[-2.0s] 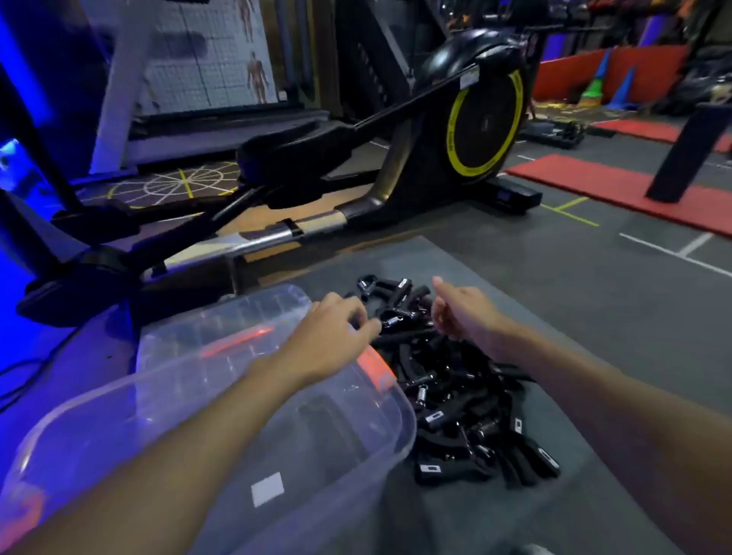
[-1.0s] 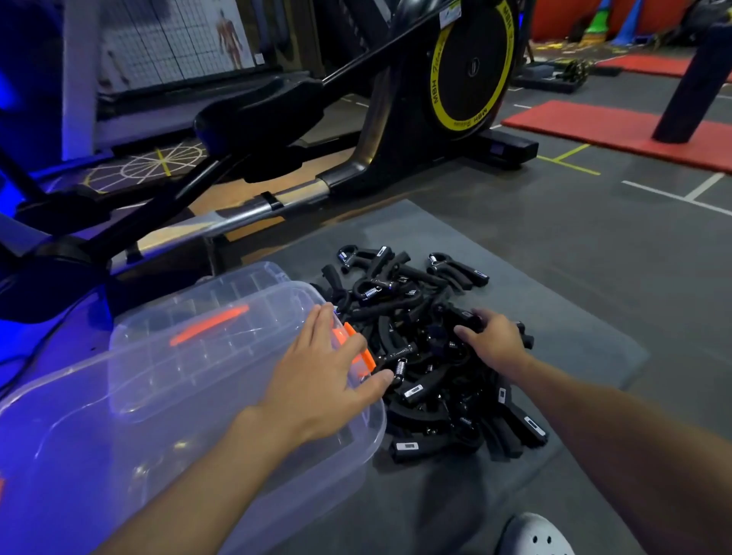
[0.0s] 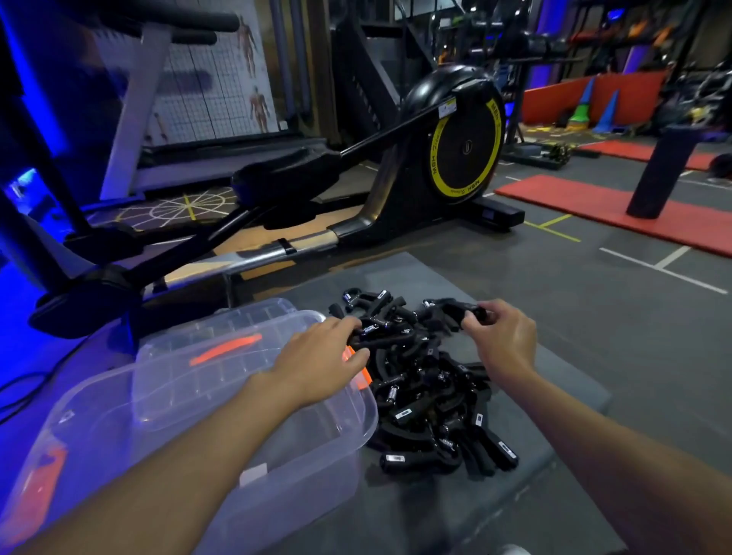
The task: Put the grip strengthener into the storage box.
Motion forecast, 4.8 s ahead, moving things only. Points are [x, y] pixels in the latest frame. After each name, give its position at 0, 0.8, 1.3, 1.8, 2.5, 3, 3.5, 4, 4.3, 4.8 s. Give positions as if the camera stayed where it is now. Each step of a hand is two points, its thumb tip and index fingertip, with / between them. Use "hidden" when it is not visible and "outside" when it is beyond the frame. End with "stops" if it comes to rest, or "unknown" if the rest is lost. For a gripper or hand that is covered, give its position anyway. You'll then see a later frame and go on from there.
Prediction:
black grip strengthener: [462, 314] [183, 297] [115, 370] [132, 439] [155, 486] [130, 514] [120, 512] [119, 513] [131, 497] [131, 497]
left hand: [369, 347]/[362, 322] [128, 329]/[139, 291] [77, 373]/[84, 363] [112, 405]/[131, 390] [68, 471]/[103, 396] [61, 481]/[94, 409] [59, 480]/[92, 412] [60, 480]/[92, 412] [71, 462]/[95, 407] [213, 344]/[220, 335]
right hand: [469, 312]/[474, 307] [247, 275]/[241, 275] [184, 325]/[183, 339] [126, 432]/[137, 412] [144, 474]/[137, 453] [137, 512]/[139, 482] [96, 554]/[123, 481] [101, 550]/[118, 471] [114, 509]/[137, 441] [242, 349]/[249, 335]

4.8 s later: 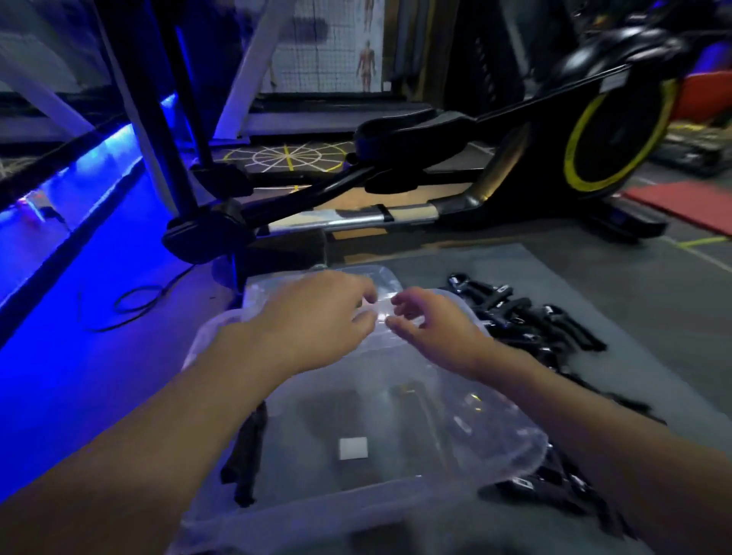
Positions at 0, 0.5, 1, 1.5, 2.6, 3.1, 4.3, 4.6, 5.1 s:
black grip strengthener: hidden hidden [599, 459] [595, 457] [585, 420] [515, 319] [302, 331] [301, 332] [297, 372]
left hand: [374, 310]/[375, 301] [565, 456]/[556, 399] [552, 461]/[548, 410] [555, 461]/[552, 410] [558, 462]/[552, 405] [495, 345]/[496, 307] [293, 322]/[302, 306] [287, 325]/[297, 306] [247, 362]/[267, 331]
right hand: [385, 320]/[389, 304] [576, 370]/[574, 375] [577, 439]/[608, 421] [566, 456]/[581, 429] [613, 431]/[601, 402] [525, 333]/[521, 297] [303, 327]/[299, 301] [301, 325]/[290, 298] [303, 365]/[300, 337]

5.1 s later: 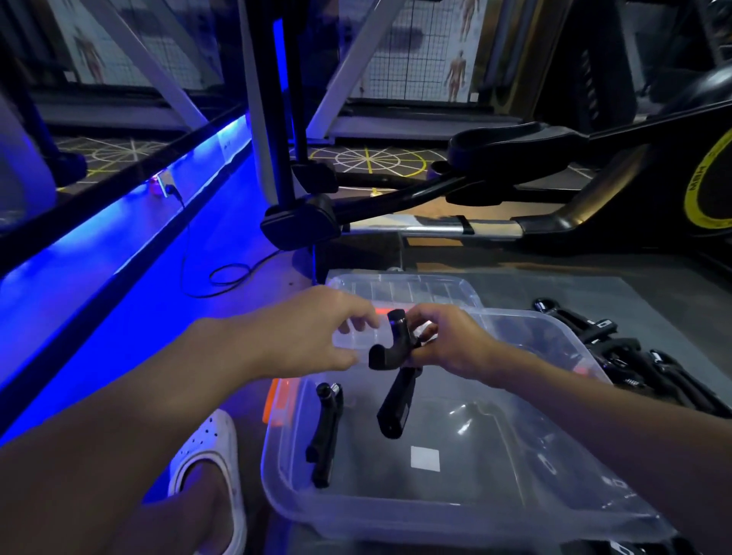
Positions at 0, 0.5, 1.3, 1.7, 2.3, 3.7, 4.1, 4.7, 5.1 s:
black grip strengthener: [397, 370] [378, 411] [342, 437] [341, 436] [341, 434] stops
left hand: [366, 351]/[386, 323] [309, 386]/[325, 339] [312, 387]/[332, 347] [313, 388]/[334, 347] [299, 394]/[326, 336] [298, 393]/[323, 337] [300, 393]/[326, 338] [485, 379]/[489, 351] [684, 517]/[673, 459]
right hand: [401, 364]/[401, 335] [387, 399]/[380, 375] [353, 421]/[344, 395] [338, 436]/[340, 386] [328, 457]/[333, 393] [312, 457]/[338, 375] [315, 457]/[341, 373] [506, 321]/[502, 316] [681, 435]/[678, 439]

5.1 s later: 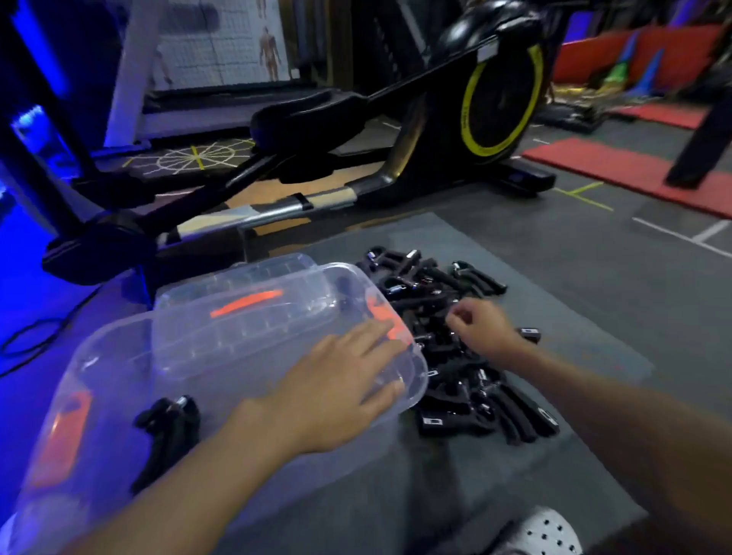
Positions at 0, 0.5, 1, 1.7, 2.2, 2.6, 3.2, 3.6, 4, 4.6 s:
black grip strengthener: [455, 415] [454, 409] [451, 392] [418, 278] [135, 246] [78, 263] [113, 311] [106, 295] [121, 334] [86, 383]
left hand: [402, 382]/[408, 342] [426, 388]/[433, 350] [425, 385]/[434, 349] [377, 288]/[378, 264] [239, 307]/[246, 272] [182, 314]/[196, 276] [170, 333]/[188, 302] [176, 335]/[168, 304] [179, 342]/[192, 315] [125, 376]/[129, 363]
right hand: [447, 320]/[448, 323] [442, 444]/[437, 386] [437, 421]/[438, 367] [407, 329]/[410, 261] [259, 322]/[257, 241] [212, 328]/[209, 248] [230, 292]/[233, 307] [234, 274]/[245, 263] [210, 292]/[217, 280] [168, 338]/[178, 324]

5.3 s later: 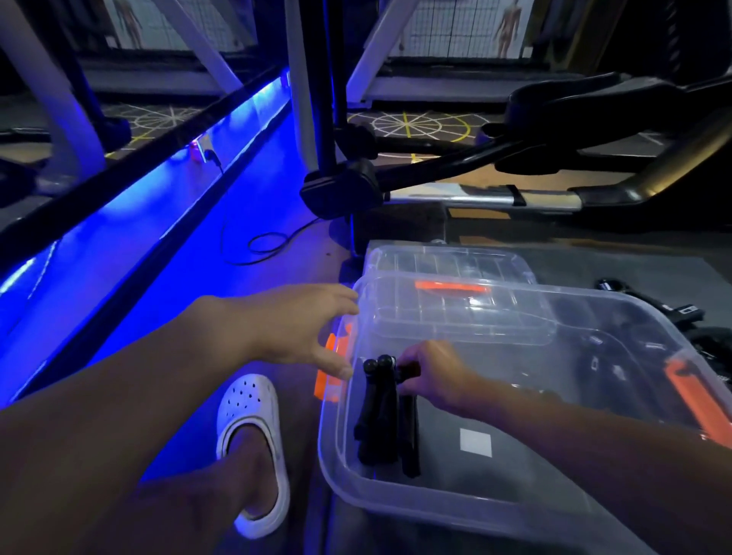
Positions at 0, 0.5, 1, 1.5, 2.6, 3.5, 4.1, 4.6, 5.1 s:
black grip strengthener: [408, 418] [400, 410] [401, 409] [401, 409] [406, 400] stops
left hand: [356, 368]/[369, 299] [357, 370]/[369, 300] [357, 371]/[369, 299] [357, 371]/[369, 299] [508, 326]/[510, 300] outside outside outside outside
right hand: [397, 389]/[400, 380] [389, 379]/[393, 354] [396, 434]/[389, 364] [394, 427]/[393, 367] [506, 345]/[517, 306] outside [705, 504]/[729, 486] [703, 518]/outside [698, 531]/[728, 478]

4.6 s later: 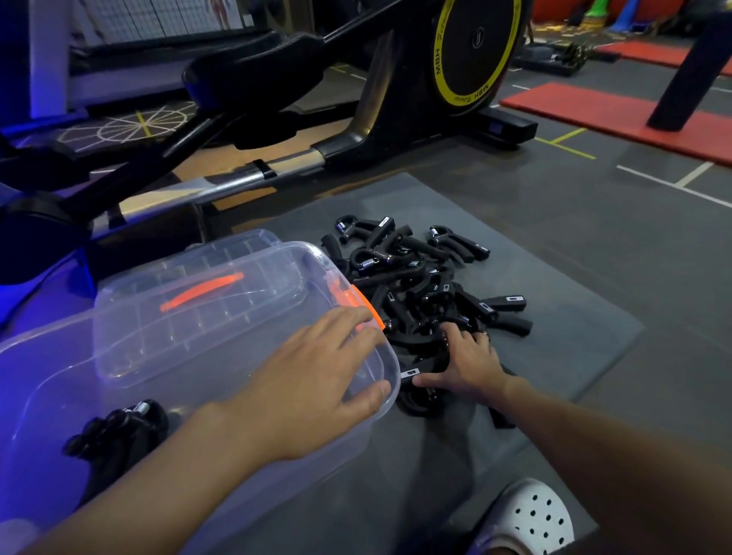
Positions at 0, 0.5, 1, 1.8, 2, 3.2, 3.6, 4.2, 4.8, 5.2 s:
black grip strengthener: [430, 359] [430, 361] [431, 354] [381, 253] [294, 244] [38, 367] [68, 376] [128, 386] [147, 440] [138, 460]
left hand: [389, 382]/[389, 346] [387, 382]/[388, 345] [388, 384]/[387, 349] [282, 283]/[292, 251] [191, 262]/[198, 209] [1, 349]/[11, 315] [33, 365]/[48, 331] [16, 387]/[30, 353] outside outside
right hand: [410, 380]/[439, 330] [413, 390]/[429, 336] [433, 391]/[440, 338] [396, 301]/[391, 220] [321, 294]/[305, 205] [126, 365]/[99, 303] [116, 299]/[134, 296] [145, 329]/[155, 330] [141, 402]/[142, 392] [132, 420]/[135, 414]

